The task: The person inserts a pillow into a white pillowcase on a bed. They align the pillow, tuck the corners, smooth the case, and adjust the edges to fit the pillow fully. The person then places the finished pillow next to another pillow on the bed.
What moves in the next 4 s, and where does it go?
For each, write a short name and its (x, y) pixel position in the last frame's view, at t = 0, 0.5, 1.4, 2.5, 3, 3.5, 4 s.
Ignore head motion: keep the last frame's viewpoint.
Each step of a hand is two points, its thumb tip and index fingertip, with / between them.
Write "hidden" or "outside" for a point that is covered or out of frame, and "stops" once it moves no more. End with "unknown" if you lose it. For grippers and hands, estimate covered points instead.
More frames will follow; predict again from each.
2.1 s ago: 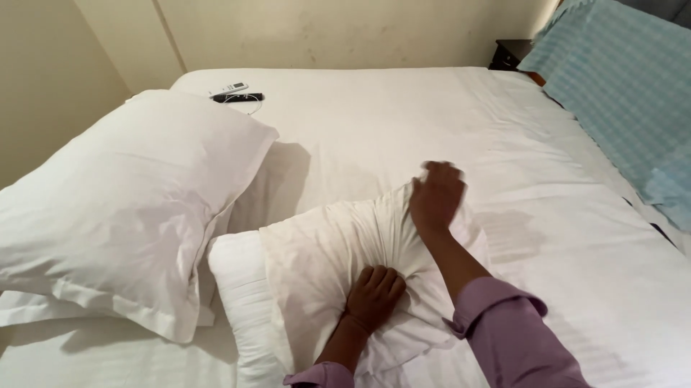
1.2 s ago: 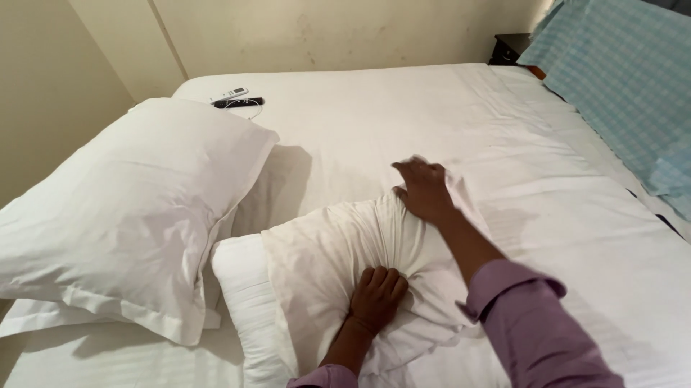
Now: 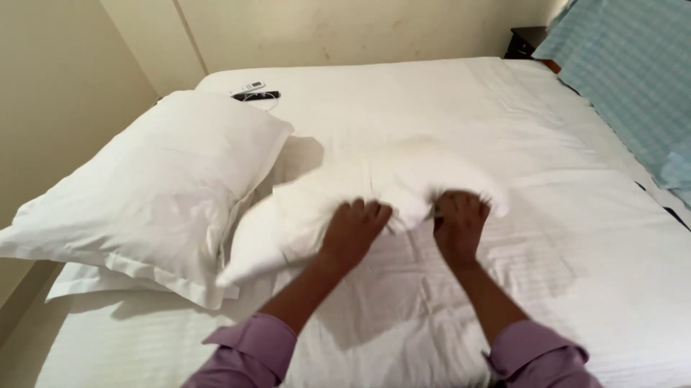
white pillowcase: (378, 194) (379, 229) (376, 242) (380, 244) (372, 246) (375, 243) (374, 241)
white pillow insert: (351, 205) (351, 244) (349, 252) (347, 258) stops
left hand: (371, 226)/(380, 211) (400, 261)/(398, 253) (383, 247)/(400, 233) (388, 251)/(391, 246) (391, 264)/(395, 256) (367, 229)/(364, 211) (354, 228)/(354, 227)
right hand: (439, 207)/(438, 206) (421, 259)/(435, 256) (411, 272)/(415, 279) (415, 215)/(419, 214) (383, 206)/(395, 203) (374, 208)/(375, 203) (373, 197)/(381, 197)

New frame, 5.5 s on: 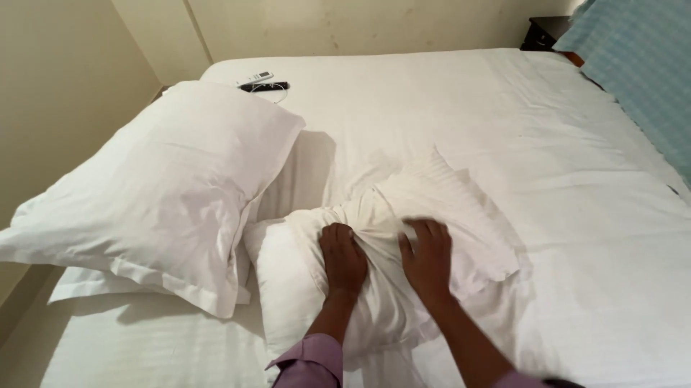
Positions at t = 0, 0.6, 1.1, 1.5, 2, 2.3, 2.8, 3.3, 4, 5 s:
white pillowcase: (394, 242) (401, 251) (403, 253) (399, 254) (389, 248) (388, 226) (400, 210) (404, 212) (402, 217) (400, 221)
white pillow insert: (362, 259) (372, 265) (375, 268) (376, 265) (366, 260) (371, 244) (396, 237) (399, 239) stops
left hand: (352, 236)/(355, 234) (350, 241)/(352, 238) (354, 236)/(355, 232) (320, 232)/(303, 224) (299, 235)/(283, 231) (302, 229)/(292, 221) (366, 264)/(361, 229) (414, 277)/(418, 250) (398, 278)/(410, 266) (322, 251)/(320, 242)
right hand: (398, 237)/(402, 223) (440, 296)/(441, 294) (430, 307)/(435, 300) (415, 313)/(448, 299) (369, 307)/(427, 287) (391, 266)/(433, 229) (426, 270)/(434, 235) (429, 281)/(430, 266) (443, 311)/(440, 297) (462, 318)/(461, 312)

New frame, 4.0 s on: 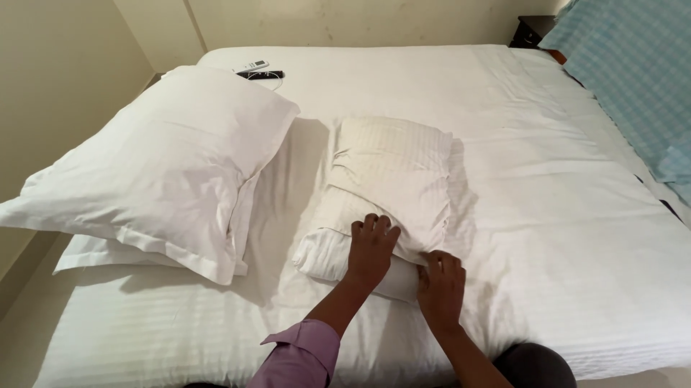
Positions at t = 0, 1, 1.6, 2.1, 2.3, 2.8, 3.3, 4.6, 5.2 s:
left hand: (382, 244)/(392, 233) (313, 223)/(311, 215) (307, 239)/(307, 242) (310, 258)/(305, 258) (306, 249)/(306, 238) (300, 271)/(303, 274) (350, 253)/(349, 219) (409, 256)/(419, 235) (405, 280)/(411, 259)
right hand: (421, 272)/(419, 260) (438, 280)/(437, 274) (338, 282)/(339, 244) (347, 278)/(348, 243) (347, 276)/(339, 244) (348, 268)/(342, 246) (373, 268)/(374, 257) (436, 287)/(433, 285) (437, 273)/(418, 260)

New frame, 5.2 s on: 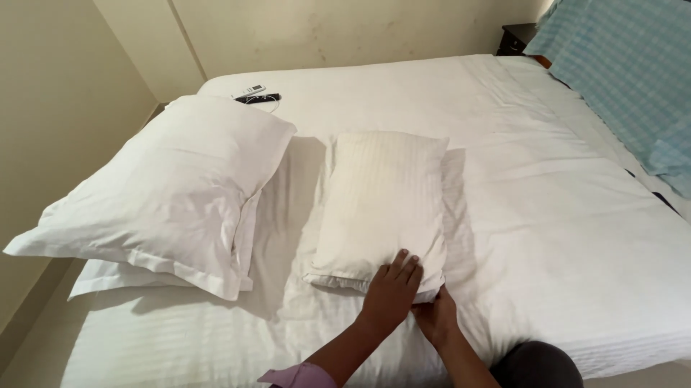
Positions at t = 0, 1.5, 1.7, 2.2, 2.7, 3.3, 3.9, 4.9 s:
white pillowcase: (380, 210) (382, 193) (398, 177) (363, 152) (368, 191) (373, 205) (371, 213) (367, 210)
white pillow insert: (379, 218) (382, 207) (396, 194) (366, 195) (366, 219) (371, 219) (371, 220) (367, 216)
left hand: (410, 287)/(414, 266) (374, 229)/(377, 204) (369, 211)/(374, 181) (336, 219)/(342, 216) (355, 268)/(380, 284) (346, 234)/(358, 235) (308, 265)/(322, 252) (264, 262)/(279, 256)
right hand: (441, 279)/(422, 267) (395, 280)/(399, 261) (383, 257)/(378, 249) (395, 213)/(434, 190) (410, 225)/(420, 204) (408, 274)/(403, 262) (373, 294)/(365, 290) (425, 281)/(420, 283)

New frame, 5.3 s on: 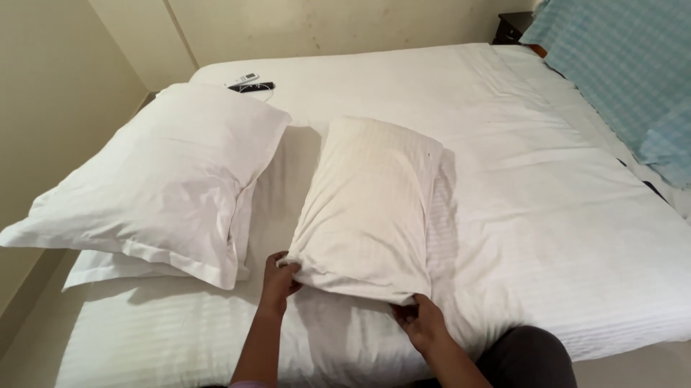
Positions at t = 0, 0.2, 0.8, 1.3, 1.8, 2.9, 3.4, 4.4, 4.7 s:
white pillowcase: (367, 207) (365, 208) (367, 203) (371, 200) (375, 208) (394, 204) (393, 209) (382, 205) (380, 182)
left hand: (294, 259)/(290, 249) (299, 272)/(283, 264) (285, 265)/(283, 244) (283, 250)/(282, 233) (293, 239)/(302, 227) (334, 213)/(353, 208) (331, 242)/(332, 225) (349, 267)/(354, 257) (385, 258)/(385, 248)
right hand: (415, 295)/(405, 294) (411, 285)/(403, 285) (429, 257)/(420, 246) (440, 253)/(435, 250) (425, 264)/(418, 251) (351, 278)/(345, 228) (349, 263)/(367, 219) (359, 226)/(355, 197) (402, 168)/(411, 147)

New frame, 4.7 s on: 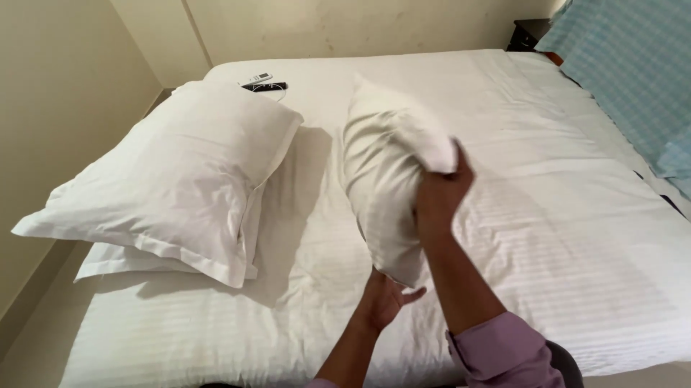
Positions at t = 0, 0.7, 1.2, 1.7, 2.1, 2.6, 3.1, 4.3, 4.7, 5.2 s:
white pillowcase: (391, 178) (386, 220) (380, 215) (380, 216) (380, 216) (384, 219) (383, 222) (378, 218) (375, 211) (306, 145)
left hand: (392, 254)/(392, 244) (337, 267)/(335, 246) (371, 301)/(367, 293) (358, 265)/(358, 268) (352, 281)/(343, 285) (353, 297)/(340, 297) (343, 275)/(325, 282) (349, 232)/(342, 243) (335, 214)/(329, 209) (260, 156)/(246, 148)
right hand: (414, 164)/(424, 143) (450, 289)/(463, 271) (404, 294)/(402, 281) (412, 286)/(413, 271) (456, 280)/(460, 263) (459, 282)/(460, 270) (456, 268)/(467, 269) (437, 236)/(440, 234) (401, 281)/(404, 273) (383, 287)/(382, 275)

